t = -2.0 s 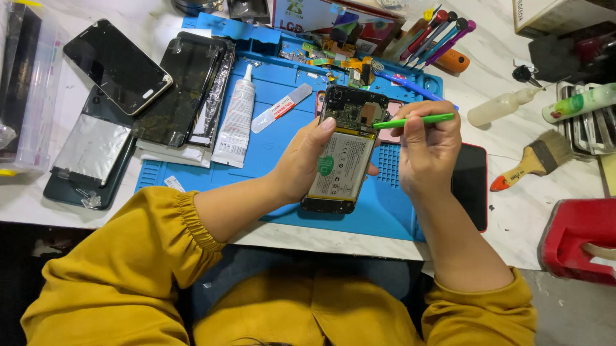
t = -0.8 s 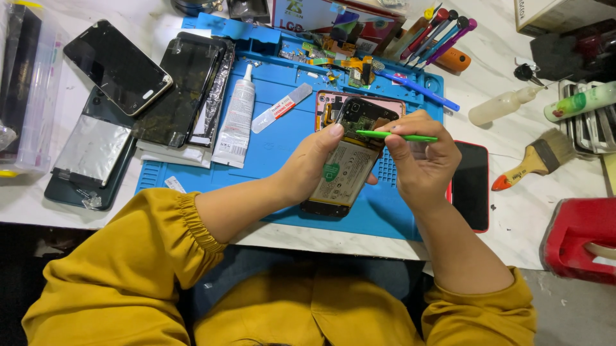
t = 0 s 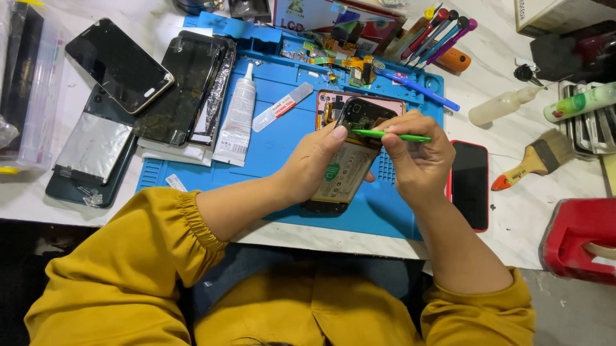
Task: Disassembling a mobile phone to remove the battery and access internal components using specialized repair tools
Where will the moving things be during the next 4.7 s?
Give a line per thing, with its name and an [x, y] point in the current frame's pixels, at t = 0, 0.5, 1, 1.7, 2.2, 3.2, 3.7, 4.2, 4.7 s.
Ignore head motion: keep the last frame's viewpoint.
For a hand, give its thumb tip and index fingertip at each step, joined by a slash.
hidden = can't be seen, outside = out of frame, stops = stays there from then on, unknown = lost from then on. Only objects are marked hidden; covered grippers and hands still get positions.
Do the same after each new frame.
opened phone with exposed battery: [348, 157] [351, 154] [354, 154] [354, 154] [354, 154] [364, 159] [358, 164] [339, 151] [331, 154]
green plastic pry tool: [391, 136] [391, 136] [393, 137] [393, 140] [393, 140] [391, 145] [388, 151] [439, 100] [393, 155]
left hand: [348, 136]/[379, 141] [348, 145]/[373, 143] [351, 148]/[374, 148] [351, 148]/[372, 150] [353, 150]/[374, 150] [358, 158]/[368, 159] [338, 167]/[348, 147] [335, 119]/[337, 130] [319, 96]/[302, 96]
right hand: [383, 134]/[388, 135] [384, 134]/[388, 135] [385, 135]/[390, 135] [382, 140]/[388, 140] [384, 140]/[388, 140] [382, 146]/[387, 144] [381, 151]/[390, 148] [418, 98]/[427, 87] [395, 97]/[400, 96]

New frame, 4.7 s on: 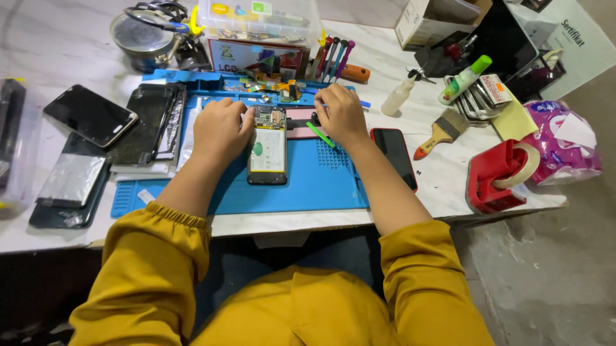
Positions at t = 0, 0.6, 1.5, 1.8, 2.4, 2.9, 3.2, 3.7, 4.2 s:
opened phone with exposed battery: [268, 145] [261, 159] stops
left hand: [254, 110]/[242, 114] [241, 109]/[232, 121] [305, 131]/[313, 120] [299, 127]/[307, 116] [310, 124]/[310, 117] [310, 124]/[313, 115] [308, 124]/[311, 116] [283, 99]/[289, 92] [254, 109]/[254, 106]
right hand: [313, 102]/[317, 101] [305, 109]/[306, 112] [252, 102]/[258, 100] [293, 134]/[297, 132] [294, 168]/[296, 163] [277, 141]/[277, 135] [276, 119]/[275, 113] [280, 93]/[286, 98] [291, 111]/[287, 110]

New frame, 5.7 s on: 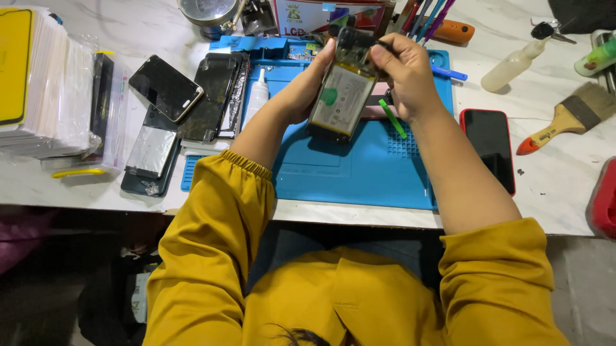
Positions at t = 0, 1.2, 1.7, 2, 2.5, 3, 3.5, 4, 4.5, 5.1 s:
opened phone with exposed battery: [345, 85] [299, 45] [295, 45] [294, 44] [295, 44] [310, 51] [319, 58] [327, 61] stops
green plastic pry tool: [393, 118] [393, 118] [393, 118] [393, 118] [386, 121] [359, 78] [360, 64] [363, 74] stops
left hand: [332, 43]/[363, 79] [270, 31]/[321, 24] [267, 31]/[315, 23] [267, 29]/[314, 22] [274, 31]/[313, 22] [286, 29]/[336, 32] [291, 34]/[349, 39] [314, 53]/[353, 49] [310, 58]/[347, 33] [330, 66]/[349, 37]
right hand: [372, 48]/[373, 57] [389, 74]/[387, 73] [408, 58]/[401, 61] [405, 62]/[404, 65] [380, 115]/[392, 107] [372, 69]/[372, 68] [366, 66]/[376, 61] [360, 73]/[365, 73] [363, 72]/[370, 77] [361, 74]/[368, 79]

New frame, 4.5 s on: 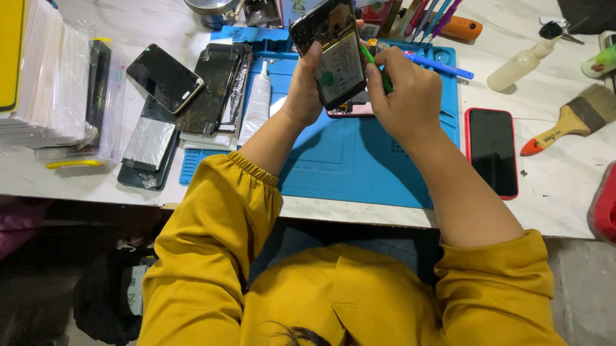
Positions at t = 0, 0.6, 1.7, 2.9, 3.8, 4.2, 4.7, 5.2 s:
opened phone with exposed battery: [333, 55] [336, 52] [350, 71] [360, 74] [361, 77] [359, 79] [362, 79] [356, 79]
green plastic pry tool: [376, 68] [372, 68] [411, 45] [411, 52] [409, 62] [407, 67] [412, 66] [412, 61]
left hand: [317, 49]/[355, 24] [337, 58]/[357, 29] [354, 64]/[373, 53] [366, 79]/[378, 64] [368, 82]/[377, 73] [364, 80]/[374, 70] [370, 87]/[376, 84] [367, 76]/[376, 70]
right hand: [370, 66]/[377, 71] [367, 68]/[375, 73] [386, 49]/[383, 47] [387, 59]/[385, 59] [392, 63]/[397, 69] [388, 64]/[396, 71] [392, 66]/[402, 77] [393, 60]/[393, 62]

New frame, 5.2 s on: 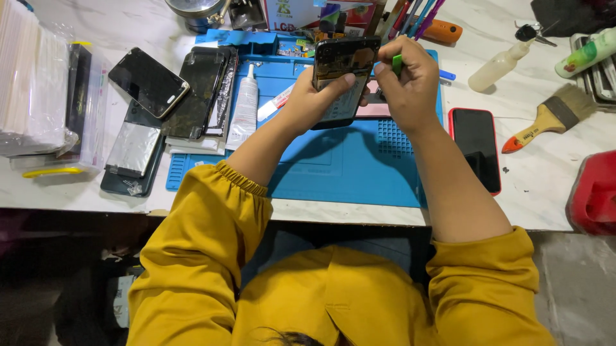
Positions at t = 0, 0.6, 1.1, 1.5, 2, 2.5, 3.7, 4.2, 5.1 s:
opened phone with exposed battery: [343, 82] [347, 79] [310, 69] [342, 44] [342, 46] [344, 44] [344, 45] [343, 45] [330, 49]
green plastic pry tool: [397, 63] [395, 64] [336, 91] [378, 59] [376, 59] [378, 57] [376, 57] [376, 57] [358, 84]
left hand: [353, 78]/[362, 72] [358, 83]/[364, 77] [311, 34]/[292, 37] [294, 31]/[322, 19] [286, 29]/[317, 17] [288, 32]/[317, 16] [297, 36]/[319, 17] [298, 37]/[317, 17] [345, 67]/[313, 15]
right hand: [378, 62]/[378, 64] [377, 60]/[377, 68] [312, 114]/[321, 67] [363, 57]/[359, 58] [363, 56]/[356, 60] [366, 57]/[360, 64] [364, 57]/[361, 68] [363, 58]/[364, 71] [341, 76]/[345, 82]

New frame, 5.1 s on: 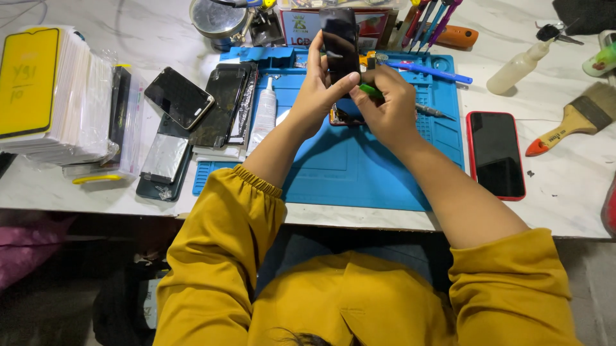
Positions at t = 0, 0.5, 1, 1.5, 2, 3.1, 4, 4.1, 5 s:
opened phone with exposed battery: [342, 60] [333, 75] [348, 89] [352, 90] [353, 92] stops
green plastic pry tool: [370, 91] [376, 84] [392, 61] [400, 57] [401, 60] stops
left hand: [356, 76]/[325, 29] [317, 53]/[356, 65] [328, 59]/[376, 66] [333, 64]/[380, 73] [339, 68]/[382, 71] [343, 72]/[384, 80] stops
right hand: [353, 84]/[357, 90] [356, 80]/[356, 74] [381, 70]/[379, 74] [389, 70]/[387, 74] [386, 68]/[386, 75] [386, 70]/[388, 79] [385, 73]/[391, 79] stops

